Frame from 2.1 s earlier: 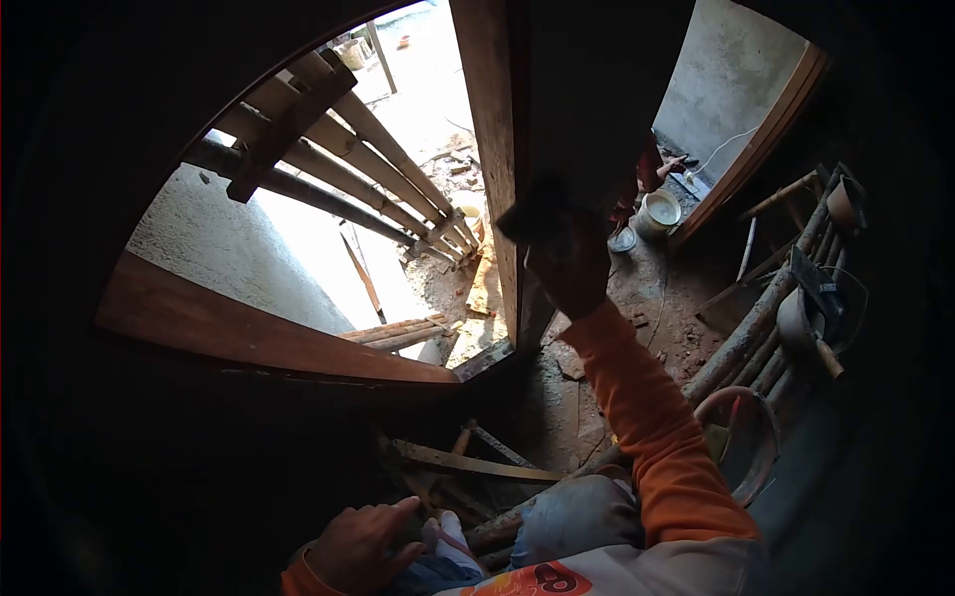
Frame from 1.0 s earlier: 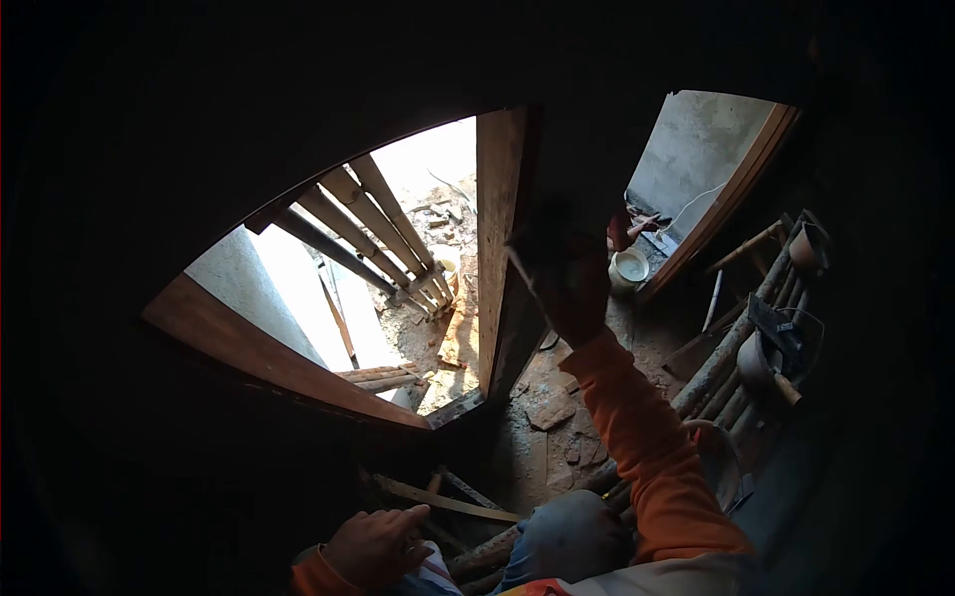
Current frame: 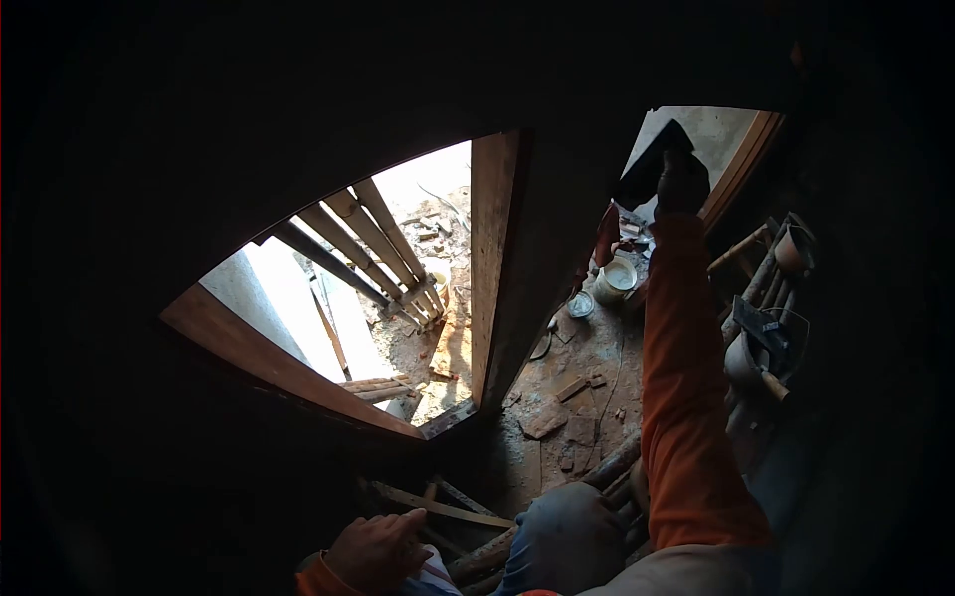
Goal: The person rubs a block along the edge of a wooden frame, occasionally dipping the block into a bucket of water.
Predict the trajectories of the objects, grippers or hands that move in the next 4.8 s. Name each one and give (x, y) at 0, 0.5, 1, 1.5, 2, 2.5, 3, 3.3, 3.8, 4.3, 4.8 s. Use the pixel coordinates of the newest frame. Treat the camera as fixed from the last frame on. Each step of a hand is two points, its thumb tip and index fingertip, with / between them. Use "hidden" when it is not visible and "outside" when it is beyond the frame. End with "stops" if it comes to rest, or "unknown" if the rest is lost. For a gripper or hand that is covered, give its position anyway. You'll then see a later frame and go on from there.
dark rectangular plastering float block: (649, 164) (607, 168) (669, 142) (540, 267) (560, 261) (587, 214) (501, 315) (642, 179) (585, 222) (553, 277) (504, 338)
left hand: (439, 555)/(428, 510) (440, 546)/(430, 504) (446, 545)/(440, 501) (450, 534)/(445, 494) (447, 536)/(439, 498) (384, 512)/(371, 484) (401, 501)/(391, 474) (389, 510)/(378, 486) stops
right hand: (651, 155)/(653, 145) (630, 146)/(645, 134) (683, 122)/(704, 108) (600, 188)/(623, 152) (586, 232)/(607, 210) (575, 236)/(588, 210) (519, 303)/(533, 275) (610, 215)/(623, 199) (566, 240)/(585, 222) (548, 295)/(557, 280) (510, 334)/(522, 312)

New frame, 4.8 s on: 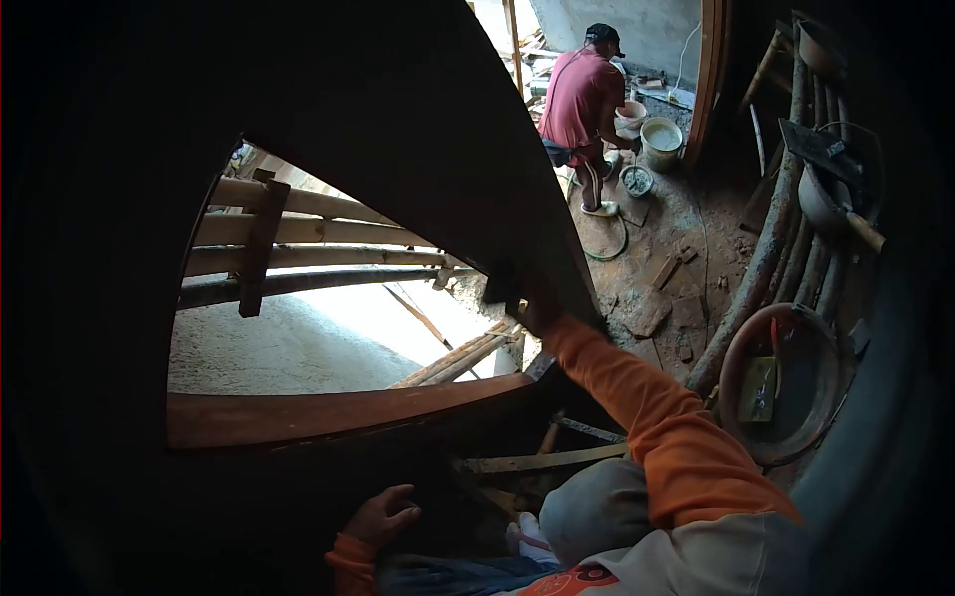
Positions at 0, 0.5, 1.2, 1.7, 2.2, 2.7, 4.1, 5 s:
dark rectangular plastering float block: (503, 286) (516, 312) (727, 237) (801, 399) (798, 379) (835, 376) (708, 277) (767, 202)
mortar trowel with wooden handle: (852, 219) (852, 219) (852, 219) (852, 219) (852, 219) (852, 219) (852, 205) (827, 194)
left hand: (419, 509)/(410, 487) (425, 502)/(416, 479) (466, 470)/(459, 439) (536, 433)/(531, 398) (555, 411)/(551, 390) (567, 404)/(560, 378) (708, 289)/(697, 271) (777, 242)/(777, 215)
right hand: (510, 278)/(511, 249) (521, 294)/(529, 267) (756, 210)/(725, 178) (798, 366)/(806, 354) (801, 372)/(804, 342) (838, 372)/(841, 336) (859, 218)/(867, 218) (851, 277)/(857, 250)

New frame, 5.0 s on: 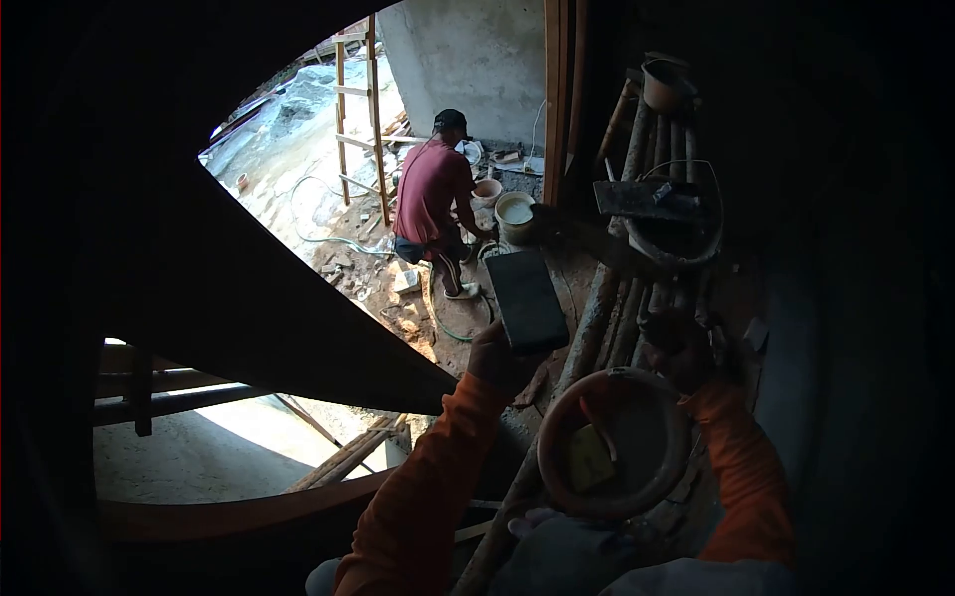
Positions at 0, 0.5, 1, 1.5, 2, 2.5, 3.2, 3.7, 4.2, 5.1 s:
dark rectangular plastering float block: (527, 301) (485, 320) (436, 362) (431, 419) (381, 395) (358, 385) (388, 362) (369, 408) (339, 414) (310, 447)
mortar trowel with wooden handle: (619, 261) (705, 283) (672, 242) (680, 264) stops
left hand: (541, 337)/(541, 310) (465, 340)/(491, 326) (411, 385)/(439, 366) (461, 455)/(452, 418) outside/(281, 586) outside outside outside outside outside
right hand: (652, 339)/(656, 310) (710, 312)/(712, 289) (675, 245)/(683, 226) (447, 401)/(411, 398) (393, 381)/(385, 379) (364, 366)/(359, 368) (389, 351)/(394, 337) (371, 400)/(372, 389) (349, 410)/(337, 396) (328, 423)/(324, 407)

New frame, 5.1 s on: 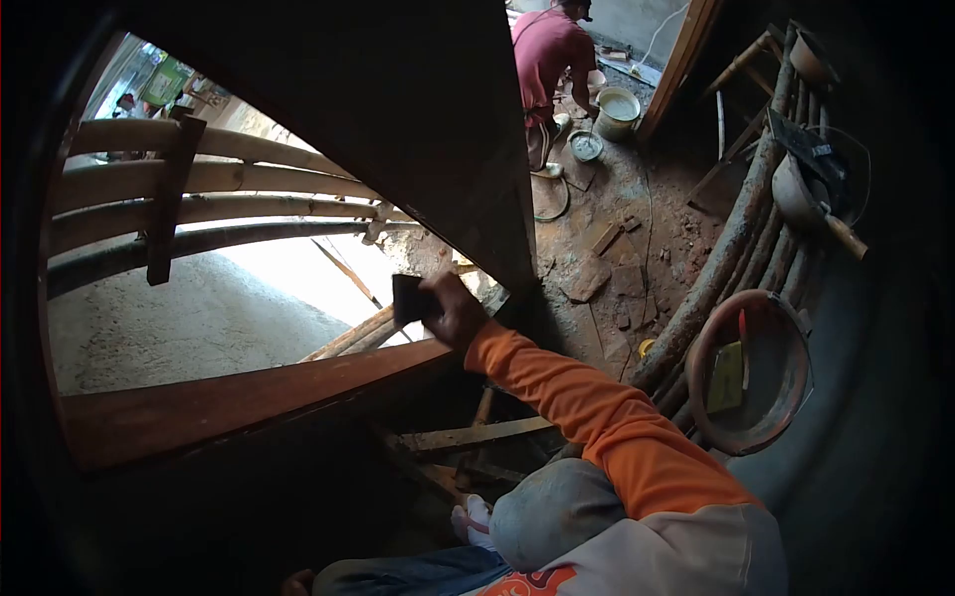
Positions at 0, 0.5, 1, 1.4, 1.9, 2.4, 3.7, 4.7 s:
dark rectangular plastering float block: (410, 299) (444, 293) (509, 217) (445, 288) (467, 249) (521, 181) (456, 184) (507, 217)
right hand: (445, 268)/(448, 245) (456, 276)/(467, 255) (501, 225)/(515, 210) (463, 270)/(476, 238) (471, 238)/(475, 225) (496, 198)/(507, 177) (470, 173)/(470, 170) (516, 207)/(513, 202)

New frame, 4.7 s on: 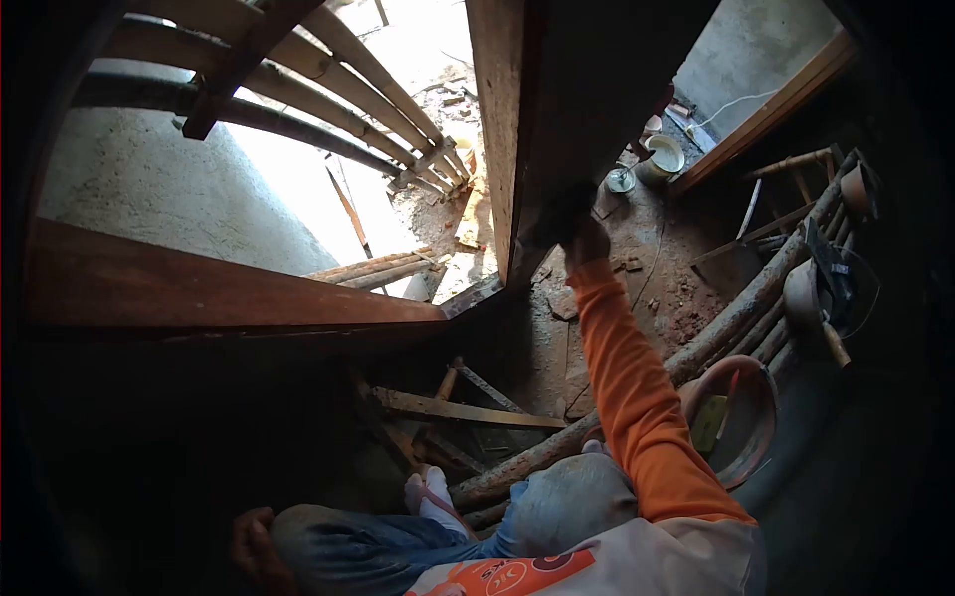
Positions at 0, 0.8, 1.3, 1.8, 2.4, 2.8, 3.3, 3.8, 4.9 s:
dark rectangular plastering float block: (560, 215) (583, 185) (585, 188) (627, 183) (537, 217) (552, 215) (564, 219) (583, 193) (573, 194)
left hand: (255, 520)/(271, 515) (250, 540)/(264, 530) (247, 541)/(260, 532) (248, 545)/(261, 534) (249, 541)/(265, 530) (247, 542)/(263, 532) (246, 541)/(262, 529) (245, 535)/(260, 525) (237, 534)/(255, 531)
right hand: (572, 209)/(570, 203) (580, 188)/(602, 174) (597, 185)/(614, 177) (634, 176)/(646, 169) (537, 221)/(563, 202) (558, 213)/(578, 202) (576, 208)/(592, 201) (604, 181)/(616, 177) (576, 199)/(602, 181)

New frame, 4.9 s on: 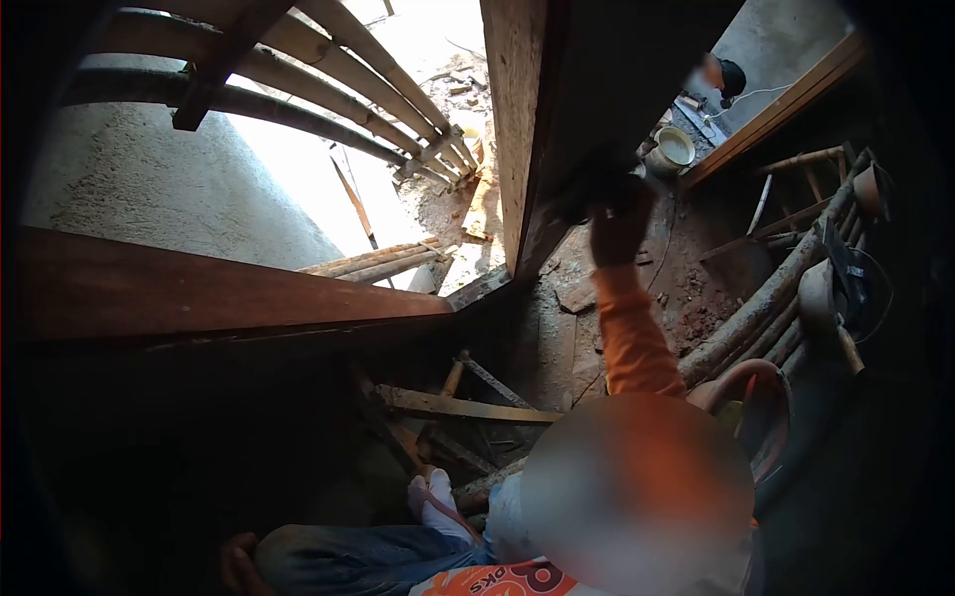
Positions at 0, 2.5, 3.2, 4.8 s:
dark rectangular plastering float block: (591, 185) (641, 190) (774, 437) (631, 178)
right hand: (595, 190)/(622, 172) (640, 195)/(658, 185) (784, 424)/(791, 407) (655, 172)/(662, 171)

